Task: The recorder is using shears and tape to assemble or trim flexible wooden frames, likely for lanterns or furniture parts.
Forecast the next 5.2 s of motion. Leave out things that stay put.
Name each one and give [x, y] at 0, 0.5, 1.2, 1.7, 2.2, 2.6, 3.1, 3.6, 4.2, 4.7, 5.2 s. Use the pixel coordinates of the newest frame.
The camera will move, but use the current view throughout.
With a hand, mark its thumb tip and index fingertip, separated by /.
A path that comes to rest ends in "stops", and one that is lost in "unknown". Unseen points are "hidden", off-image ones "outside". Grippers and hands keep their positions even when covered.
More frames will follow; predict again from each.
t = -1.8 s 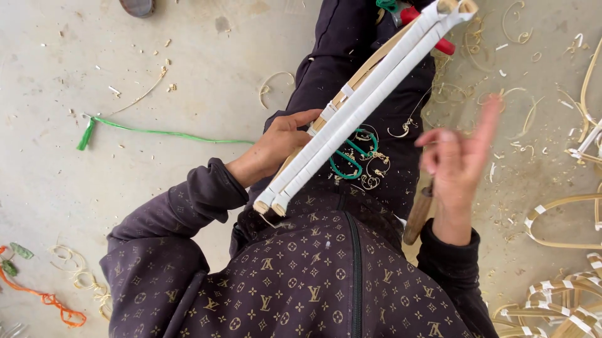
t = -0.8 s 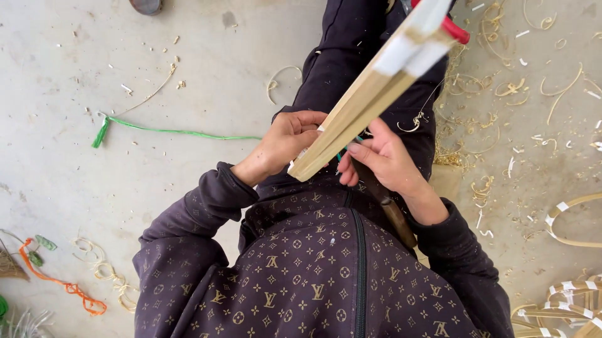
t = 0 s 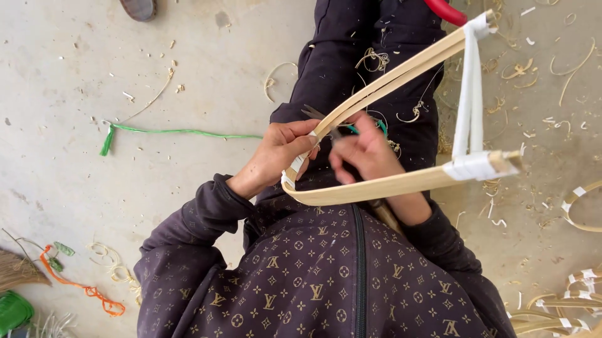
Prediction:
U-shaped bamboo frame with white crossbars: [386, 136] [383, 135] [375, 132] [375, 129] [377, 119] [386, 138] [373, 119] [330, 110] [315, 135] [260, 21] outside
wooden-handled knife: [374, 199] [371, 196] [372, 195] [374, 191] [388, 175] [373, 205] [404, 174] [397, 157] [343, 180] stops
left hand: [313, 139]/[329, 125] [312, 139]/[329, 124] [310, 139]/[328, 126] [311, 140]/[328, 126] [314, 140]/[330, 127] [315, 129]/[331, 122] [300, 136]/[315, 129] [283, 132]/[298, 126] [275, 126]/[287, 114] [192, 50]/[204, 48] outside
right hand: [337, 141]/[331, 125] [337, 139]/[331, 124] [338, 139]/[331, 124] [343, 137]/[333, 129] [368, 118]/[363, 98] [337, 145]/[332, 122] [384, 97]/[378, 82] [384, 81]/[385, 52] [385, 60]/[376, 43] [376, 82]/[395, 38] outside

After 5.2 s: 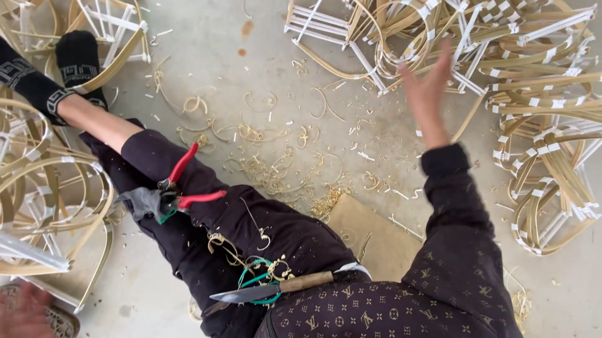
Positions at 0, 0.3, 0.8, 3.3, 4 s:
U-shaped bamboo frame with white crossbars: hidden hidden [366, 48] [99, 129] [111, 161]
bunch of taped bamboo frames: [414, 42] [414, 42] [338, 47] [199, 191] [199, 191]
left hand: outside [54, 293]/[54, 286] [59, 298]/[68, 286] outside outside
right hand: [399, 66]/[449, 38] [478, 9]/[530, 9] [369, 95]/[387, 70] [188, 211]/[181, 199] [184, 223]/[172, 208]

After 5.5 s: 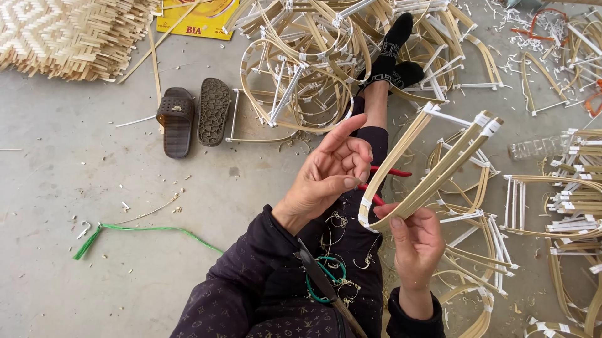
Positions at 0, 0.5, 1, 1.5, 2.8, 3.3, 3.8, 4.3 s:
U-shaped bamboo frame with white crossbars: [428, 167] [426, 165] [404, 155] [410, 156] [278, 187] [248, 203] [249, 226] [289, 242]
red-handled shears: [374, 183] [374, 183] [374, 183] [374, 183] [374, 183] [374, 183] [366, 170] [373, 197]
left hand: [356, 185]/[363, 118] [351, 187]/[360, 131] [358, 196]/[349, 138] [358, 199]/[344, 148] [308, 138]/[316, 121] [275, 147]/[285, 138] [284, 177]/[293, 175] [316, 188]/[325, 179]
right hand: [395, 219]/[400, 208] [386, 209]/[406, 195] [372, 197]/[400, 186] [371, 199]/[398, 189] [324, 245]/[321, 223] [355, 135]/[371, 92] [365, 201]/[367, 166] [369, 222]/[369, 202]

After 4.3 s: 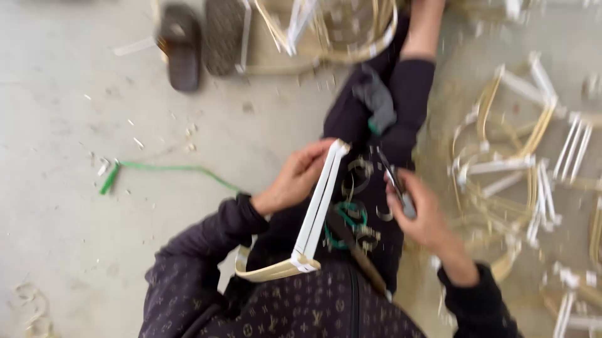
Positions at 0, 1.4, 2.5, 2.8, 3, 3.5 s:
U-shaped bamboo frame with white crossbars: [292, 221] [323, 254] [313, 188] [342, 204] [325, 201] [341, 197]
red-handled shears: [397, 186] [406, 186] [380, 175] stops
left hand: [327, 158]/[339, 146] [357, 181]/[375, 166] [320, 120]/[341, 112] [341, 134]/[357, 118] [337, 133]/[356, 118] [337, 130]/[350, 116]
right hand: [388, 200]/[393, 174] [377, 197]/[389, 172] [343, 193]/[348, 166] [342, 180]/[343, 183] [365, 169]/[345, 181] [336, 179]/[336, 170]

